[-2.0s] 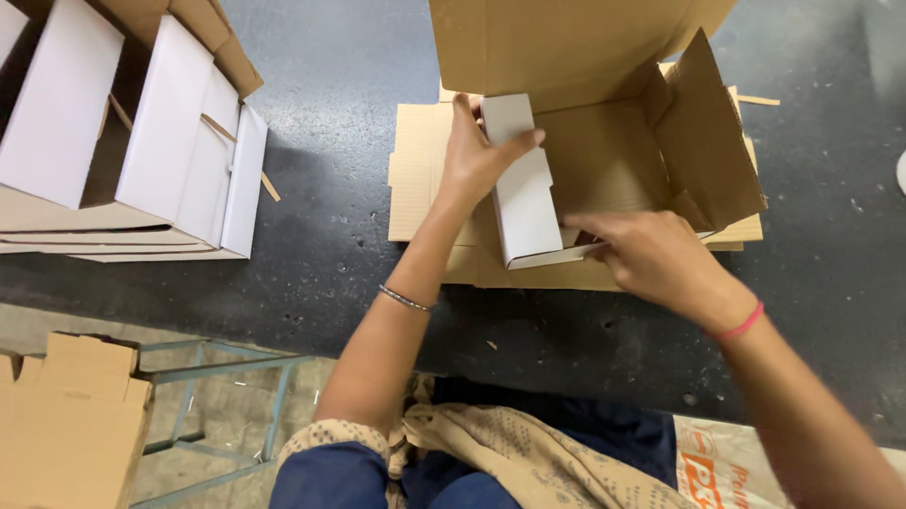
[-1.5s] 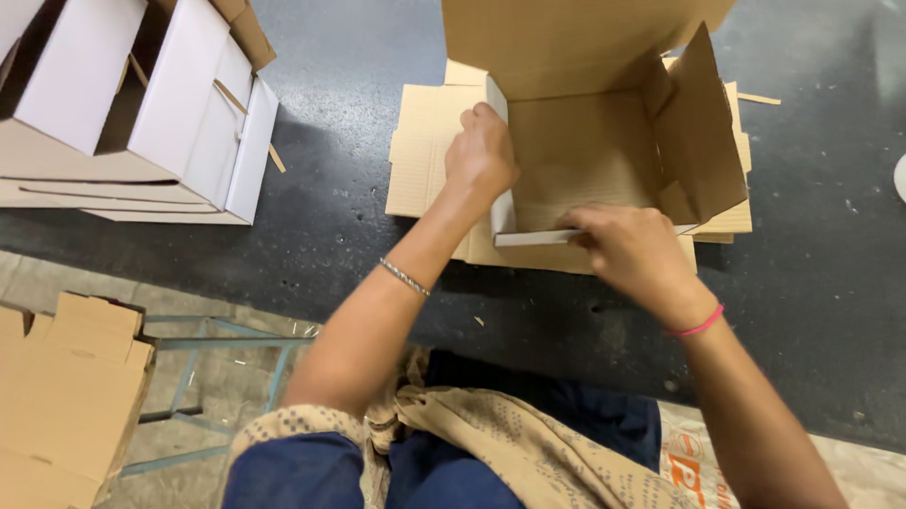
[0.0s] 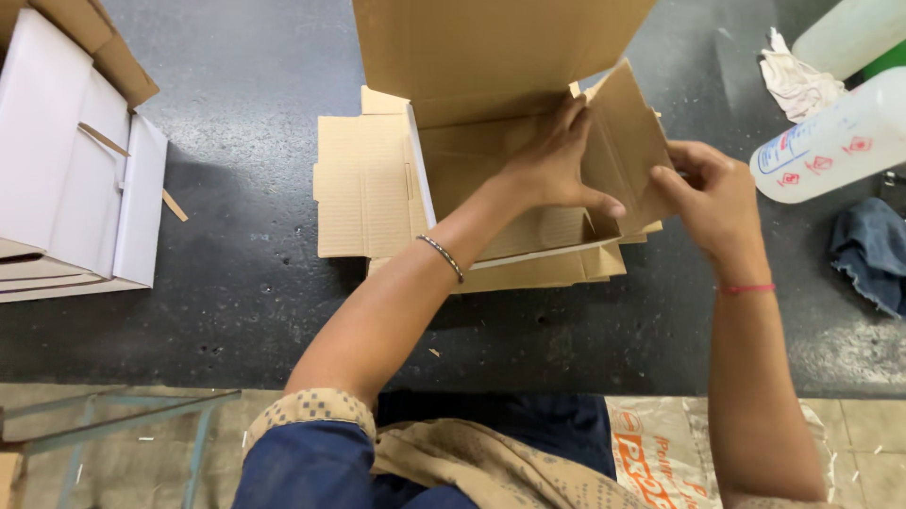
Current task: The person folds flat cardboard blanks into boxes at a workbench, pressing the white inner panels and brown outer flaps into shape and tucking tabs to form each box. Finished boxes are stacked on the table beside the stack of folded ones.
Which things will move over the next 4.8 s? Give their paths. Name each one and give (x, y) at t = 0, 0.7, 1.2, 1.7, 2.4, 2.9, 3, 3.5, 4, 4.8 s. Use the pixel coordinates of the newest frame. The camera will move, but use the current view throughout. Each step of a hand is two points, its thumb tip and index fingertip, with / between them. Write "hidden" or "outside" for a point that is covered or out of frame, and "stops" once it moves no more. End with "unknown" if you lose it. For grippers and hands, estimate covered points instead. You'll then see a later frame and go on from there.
white and brown cardboard box: (517, 148) (509, 147) (503, 137) (498, 137) (507, 132) outside outside outside hidden hidden
white and brown cardboard box: (375, 184) (375, 184) (375, 184) (375, 184) (375, 184) (375, 184) (375, 184) (375, 184) (483, 169) (495, 167)
left hand: (614, 217)/(580, 102) (602, 206)/(573, 115) (537, 157)/(538, 134) (581, 138)/(576, 144) (540, 248)/(547, 239) outside outside unknown
right hand: (655, 170)/(656, 148) (626, 150)/(618, 154) (560, 195)/(597, 167) (581, 188)/(599, 165) (584, 173)/(590, 184) (571, 149)/(567, 160) (579, 159)/(572, 156) (586, 170)/(579, 173) (648, 244)/(685, 215) (676, 228)/(693, 197)

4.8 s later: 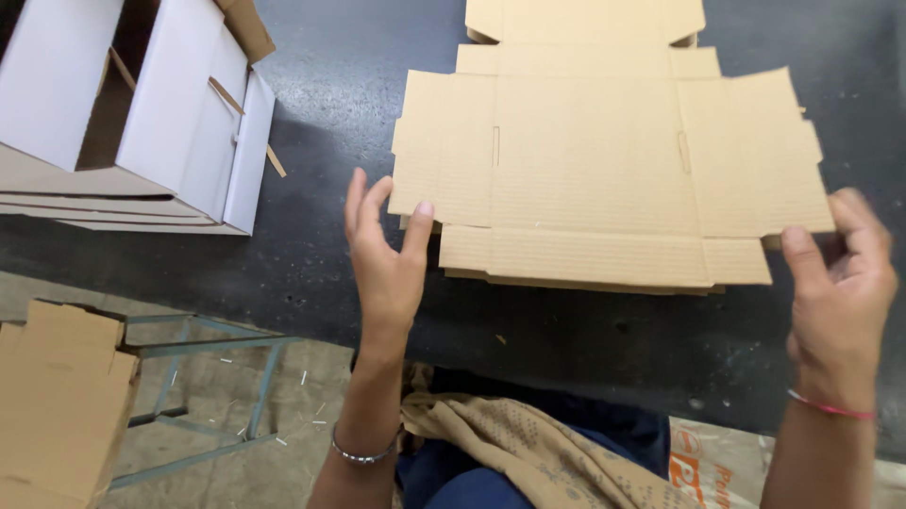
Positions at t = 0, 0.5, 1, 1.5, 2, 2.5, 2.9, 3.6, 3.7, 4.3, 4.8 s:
white and brown cardboard box: (592, 141) (585, 145) (582, 146) (584, 127) (584, 125) (578, 137) (580, 132) (582, 168) (582, 170) (585, 154) (594, 124)
left hand: (422, 207)/(390, 181) (478, 222)/(483, 199) (603, 261)/(561, 187) (497, 85)/(506, 103) (512, 117)/(512, 73) (554, 111)/(546, 101) (481, 25)/(492, 77) (542, 319)/(529, 287) (546, 311)/(536, 274) (493, 273)/(505, 204) (449, 56)/(478, 56)
right hand: (794, 231)/(824, 198) (725, 233)/(733, 194) (574, 262)/(616, 199) (744, 97)/(702, 104) (675, 125)/(691, 83) (628, 121)/(641, 98) (706, 40)/(677, 87) (623, 329)/(635, 302) (617, 319)/(626, 295) (612, 286)/(595, 250) (641, 254)/(616, 241)

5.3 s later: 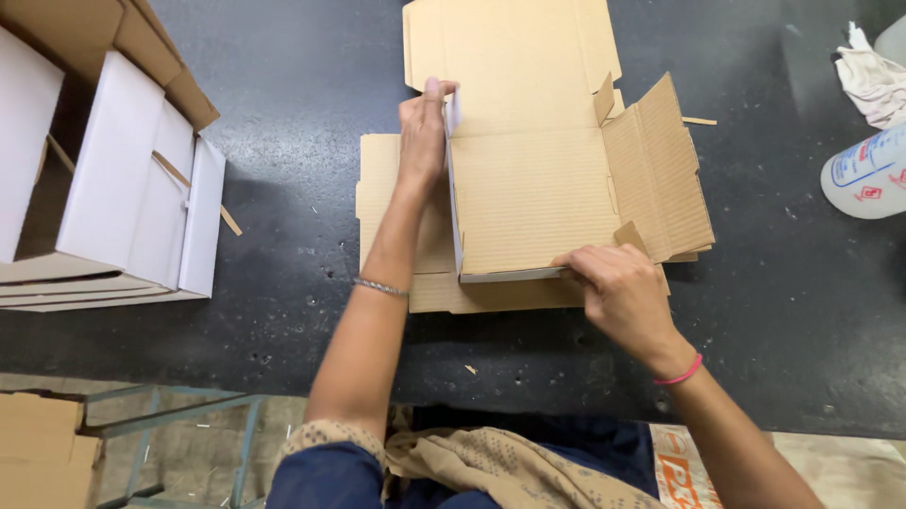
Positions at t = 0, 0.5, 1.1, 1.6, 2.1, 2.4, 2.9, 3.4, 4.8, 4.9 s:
left hand: (431, 81)/(456, 91) (435, 105)/(429, 107) (486, 164)/(438, 114) (450, 203)/(429, 179) (420, 215)/(409, 184) (423, 217)/(404, 175) (632, 257)/(618, 109) (629, 252)/(614, 124) (567, 164)/(618, 124) (574, 163)/(612, 144)
right hand: (584, 275)/(562, 263) (588, 275)/(558, 258) (529, 291)/(520, 283) (520, 289)/(508, 271) (495, 279)/(494, 271) (488, 286)/(495, 264) (684, 203)/(700, 167) (679, 209)/(679, 171) (570, 216)/(620, 177) (573, 218)/(620, 176)

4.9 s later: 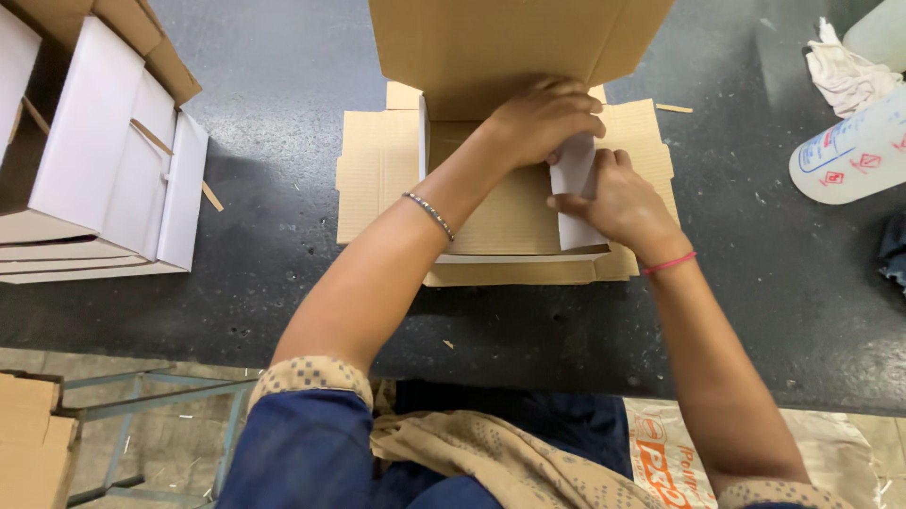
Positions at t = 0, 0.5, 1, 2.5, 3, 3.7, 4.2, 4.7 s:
white and brown cardboard box: (510, 141) (509, 152) (509, 151) (441, 119) (170, 52) hidden hidden hidden
white and brown cardboard box: (379, 173) (379, 173) (379, 173) (379, 173) (379, 173) (379, 173) (503, 160) (505, 152)
left hand: (558, 151)/(595, 132) (586, 152)/(589, 152) (593, 143)/(594, 145) (470, 296)/(484, 276) unknown
right hand: (555, 205)/(602, 165) (588, 210)/(616, 187) (599, 215)/(620, 184) (572, 177)/(580, 164) (565, 160)/(571, 157) (584, 171)/(579, 176) (694, 223)/(722, 199) (674, 226)/(698, 205)

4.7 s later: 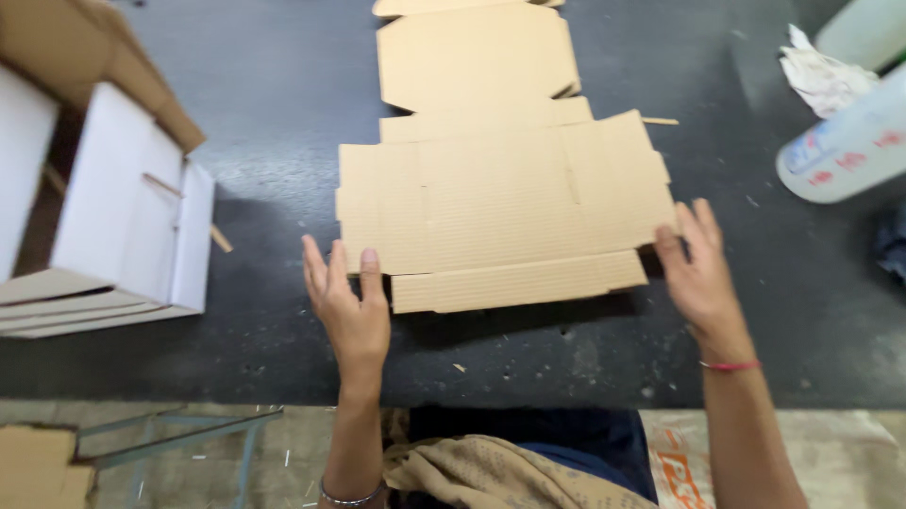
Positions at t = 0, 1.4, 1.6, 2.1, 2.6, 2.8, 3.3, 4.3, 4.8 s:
white and brown cardboard box: (495, 170) (499, 164) (504, 155) (502, 175) (502, 174) (501, 171) (512, 206) (507, 175) (509, 175)
left hand: (373, 254)/(336, 240) (462, 167)/(426, 153) (418, 132)/(420, 146) (454, 161)/(432, 125) (419, 112)/(437, 137) (373, 109)/(405, 130) (473, 352)/(449, 322) (337, 171)/(366, 158) (381, 131)/(427, 138)
right hand: (661, 227)/(683, 205) (599, 153)/(573, 154) (607, 122)/(584, 130) (552, 154)/(562, 125) (586, 92)/(568, 134) (616, 95)/(582, 126) (590, 339)/(589, 318) (572, 279)/(552, 271) (578, 284)/(551, 275)

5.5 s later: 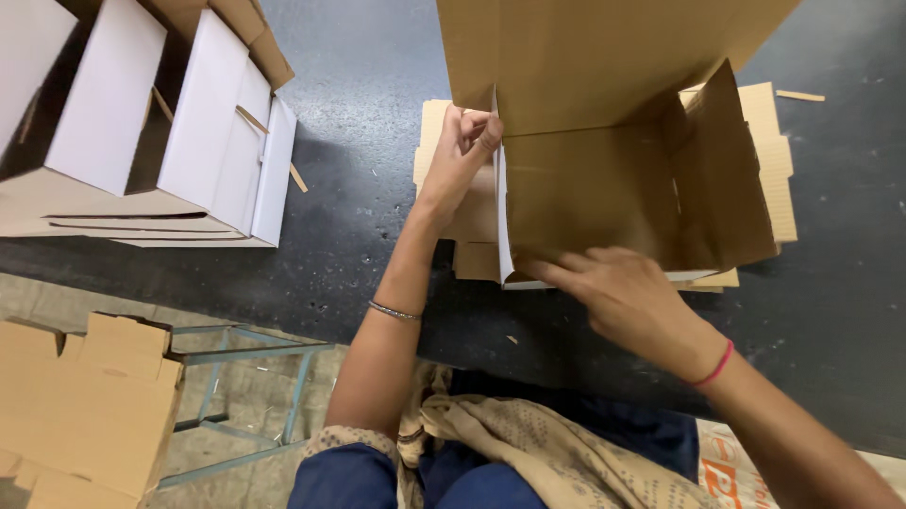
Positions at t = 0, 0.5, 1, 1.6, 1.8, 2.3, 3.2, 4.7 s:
white and brown cardboard box: (595, 156) (601, 154) (589, 155) (590, 144) (600, 146) (595, 143) (593, 145) (636, 121)
left hand: (498, 123)/(488, 119) (525, 145)/(496, 122) (496, 183)/(472, 146) (489, 201)/(464, 141) (524, 195)/(497, 113) (684, 238)/(689, 105) (681, 241)/(676, 132) (696, 128)/(734, 80)
right hand: (600, 298)/(533, 259) (584, 292)/(555, 275) (563, 285)/(564, 274) (548, 280)/(556, 271) (552, 285)/(560, 260) (784, 196)/(801, 164) (707, 189)/(708, 161) (734, 220)/(762, 201)

